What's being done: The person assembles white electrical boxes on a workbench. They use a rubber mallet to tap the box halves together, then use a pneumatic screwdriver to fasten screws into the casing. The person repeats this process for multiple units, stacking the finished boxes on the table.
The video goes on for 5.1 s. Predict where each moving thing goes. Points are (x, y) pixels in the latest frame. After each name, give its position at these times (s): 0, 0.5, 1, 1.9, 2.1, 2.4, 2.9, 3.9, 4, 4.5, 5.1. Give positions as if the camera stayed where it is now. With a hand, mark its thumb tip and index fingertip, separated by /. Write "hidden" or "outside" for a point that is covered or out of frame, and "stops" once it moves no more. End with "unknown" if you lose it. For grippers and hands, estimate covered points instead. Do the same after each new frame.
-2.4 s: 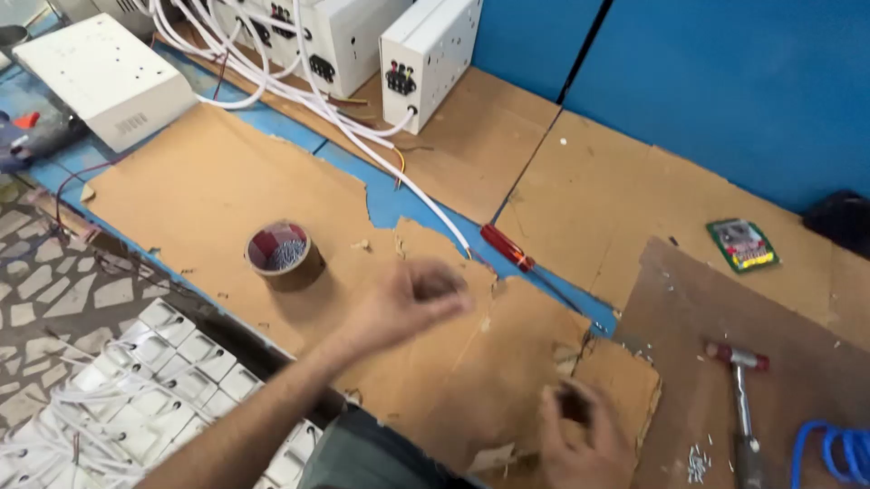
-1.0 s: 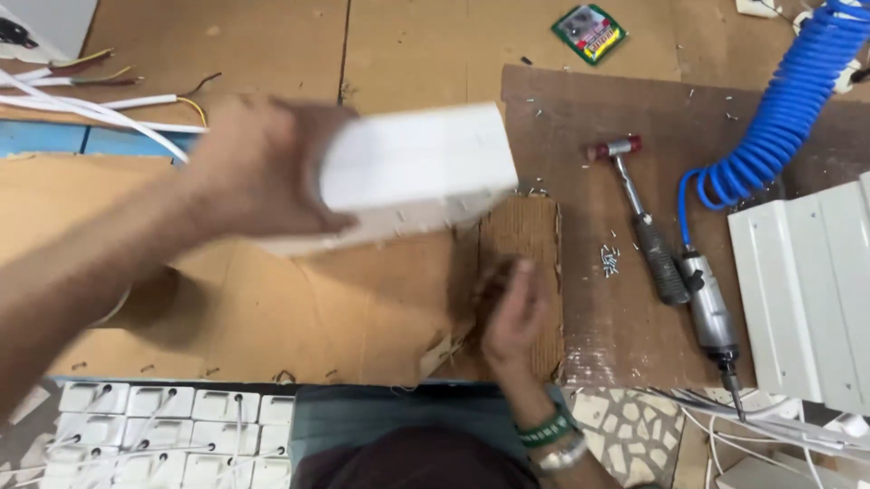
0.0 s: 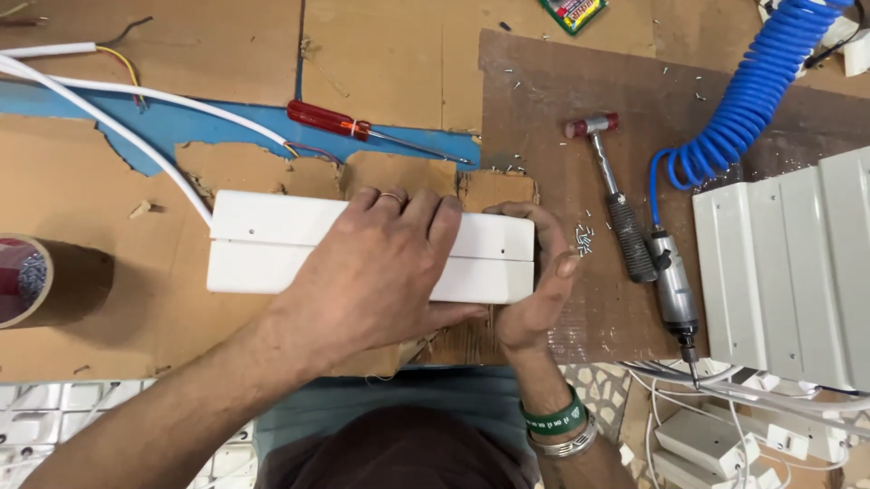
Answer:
white electrical box with cable: (370, 249) (357, 238) (298, 284) (269, 286) (278, 285) (295, 278) (308, 273) (352, 244) (361, 240) (377, 241) (386, 239)
red-headed mallet: (610, 190) (610, 190) (600, 100) (118, 90) (153, 87) (222, 15) (352, 151) (602, 95) (582, 186) (645, 163) (640, 183)
left hand: (473, 317)/(428, 214) (461, 301)/(416, 188) (443, 309)/(365, 214) (438, 308)/(369, 218) (439, 308)/(372, 216) (442, 306)/(368, 206) (440, 308)/(360, 211) (447, 289)/(368, 182) (446, 286)/(376, 178) (449, 289)/(379, 197) (450, 296)/(392, 171)
right hand: (579, 251)/(510, 213) (589, 186)/(561, 179) (619, 148)/(647, 145) (246, 10)/outside outside (344, 3)/outside (486, 182)/(468, 115) (680, 170)/(676, 112) (672, 209)/(672, 142) (687, 228)/(703, 178) (640, 232)/(658, 195)

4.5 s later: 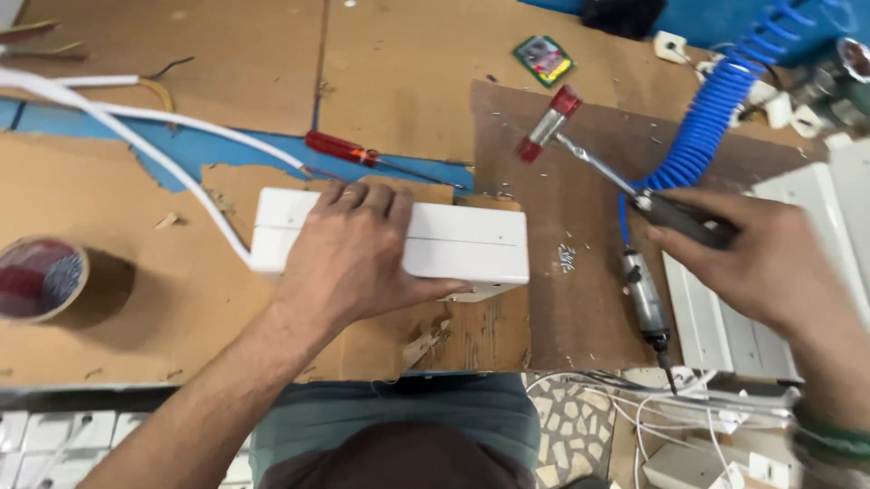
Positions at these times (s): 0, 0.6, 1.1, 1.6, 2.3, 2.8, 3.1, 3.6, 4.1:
red-headed mallet: (618, 182) (615, 207) (595, 217) stops
pneumatic screwdriver with blue coiled hose: (646, 303) (646, 303) (646, 303) (644, 290) (637, 302) (686, 339) (690, 324) (737, 308) (702, 305)
small silver screw: hidden hidden hidden hidden hidden hidden hidden (519, 336) (500, 334)
left hand: (451, 291)/(391, 209) (452, 298)/(405, 185) (387, 223)/(360, 170) (531, 337)/(530, 313) (557, 255)/(559, 249) (538, 265)/(546, 258) (546, 273)/(548, 265) (505, 334)/(519, 334) (488, 334)/(500, 326)
right hand: (656, 240)/(667, 198) (618, 253)/(632, 220) (592, 255)/(584, 243) (642, 267)/(660, 262) (625, 329)/(653, 305) (691, 339)/(675, 303) (681, 325)/(679, 290) (707, 295)/(713, 273) (676, 286)/(697, 251)

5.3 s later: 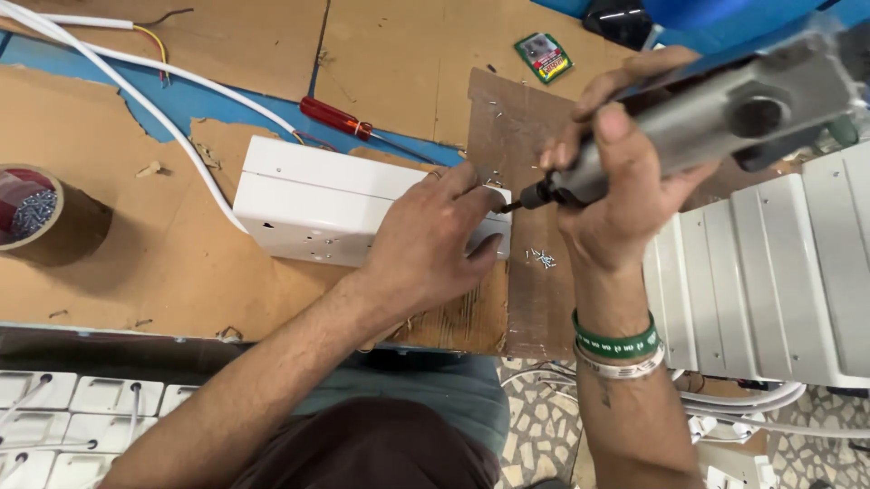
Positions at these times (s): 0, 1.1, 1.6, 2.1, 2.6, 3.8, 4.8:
pneumatic screwdriver with blue coiled hose: (687, 125) (632, 113) (622, 114) (616, 105) (611, 101) (655, 162) (526, 200)
small silver screw: hidden hidden hidden hidden hidden (312, 375) (374, 288)
left hand: (494, 242)/(497, 208) (492, 223)/(477, 216) (488, 224)/(475, 219) (487, 226)/(475, 218) (491, 243)/(476, 215) (301, 378)/(322, 343) (348, 304)/(364, 291)
right hand: (608, 118)/(645, 81) (544, 126)/(566, 94) (529, 124)/(558, 83) (522, 119)/(541, 99) (517, 123)/(539, 94) (572, 144)/(604, 112) (519, 180)/(514, 121)

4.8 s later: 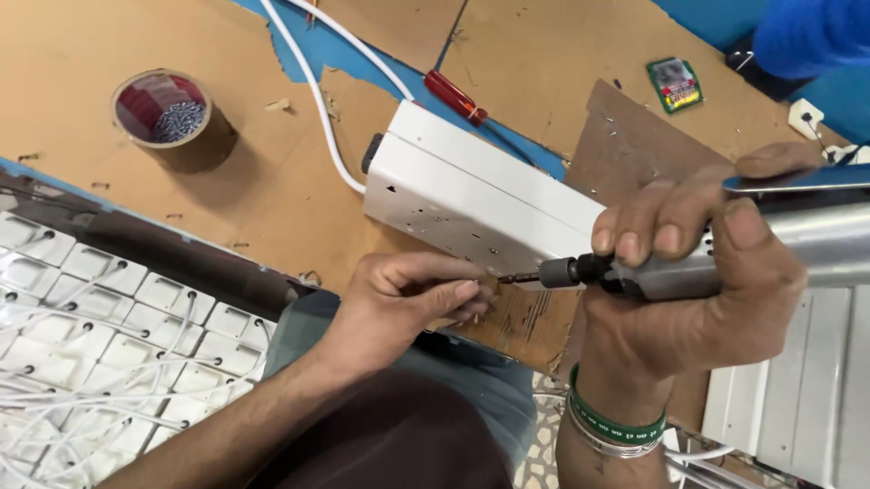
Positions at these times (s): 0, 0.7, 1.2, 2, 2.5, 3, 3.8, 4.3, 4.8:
white electrical box with cable: (483, 197) (483, 197) (483, 197) (513, 212) stops
pneumatic screwdriver with blue coiled hose: (734, 251) (655, 233) (626, 242) outside outside outside outside outside outside
small silver screw: (492, 280) (472, 271) (462, 284) (440, 135) (429, 131) (427, 134) (426, 135) (424, 132) hidden
left hand: (464, 287)/(480, 279) (458, 275)/(472, 264) (451, 284)/(463, 260) (438, 164)/(413, 51) (443, 158)/(406, 63) (443, 152)/(406, 69) (444, 155)/(398, 63) (444, 153)/(400, 66) (451, 152)/(404, 57)
right hand: (741, 231)/(746, 169) (698, 219)/(698, 180) (677, 237)/(668, 195) outside (518, 3)/outside (487, 5)/outside (500, 18)/outside (471, 17)/outside (478, 2)/outside

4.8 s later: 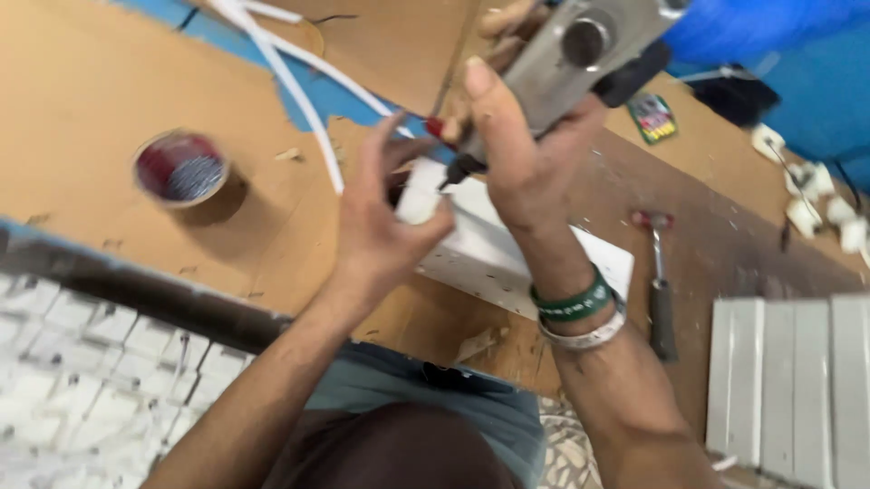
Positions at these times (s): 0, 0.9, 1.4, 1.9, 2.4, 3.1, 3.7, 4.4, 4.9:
white electrical box with cable: (506, 247) (461, 324) (481, 325) (510, 256) (523, 263) (534, 262) (518, 253) (514, 249) (517, 242)
pneumatic screwdriver with blue coiled hose: (557, 75) (704, 367) (686, 370) stops
left hand: (448, 200)/(400, 111) (359, 286)/(374, 282) (417, 324)/(402, 285) (417, 266)/(433, 203) (536, 299)/(540, 196) (630, 365)/(675, 301) (578, 347)/(608, 245) (575, 334)/(600, 245) (550, 309)/(530, 209)
right hand: (480, 77)/(500, 43) (701, 355)/(733, 359) (575, 346)/(564, 342) (568, 346)/(632, 312) (696, 325)/(633, 270) (701, 330)/(638, 277) (717, 345)/(659, 274) (678, 305)/(623, 271) (647, 297)/(663, 294)

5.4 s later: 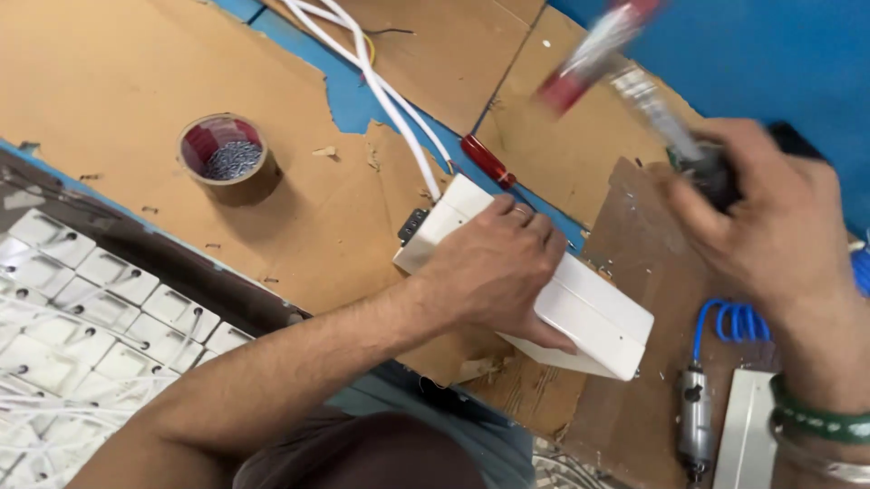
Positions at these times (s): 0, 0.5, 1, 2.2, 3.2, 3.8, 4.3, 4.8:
white electrical box with cable: (525, 278) (517, 277) (523, 275) (544, 282) (550, 285) (569, 281) stops
red-headed mallet: (659, 115) (493, 134) (613, 90) (567, 414) (440, 332) (671, 378) (652, 384) (652, 384)
pneumatic screwdriver with blue coiled hose: (695, 421) (695, 421) (695, 421) (695, 421) (695, 421) (695, 421) (694, 420) outside
left hand: (566, 353)/(529, 244) (557, 358)/(531, 249) (567, 355)/(536, 244) (582, 363)/(597, 261) (423, 134)/(463, 140) (450, 209)/(446, 188) (468, 351)/(461, 318) (619, 358)/(616, 351)
right hand: (661, 174)/(702, 142) (581, 114)/(591, 106) (629, 154)/(692, 125) (530, 411)/(526, 438) (436, 363)/(446, 376) (654, 394)/(678, 388) (682, 405)/(726, 410) outside/(753, 452)

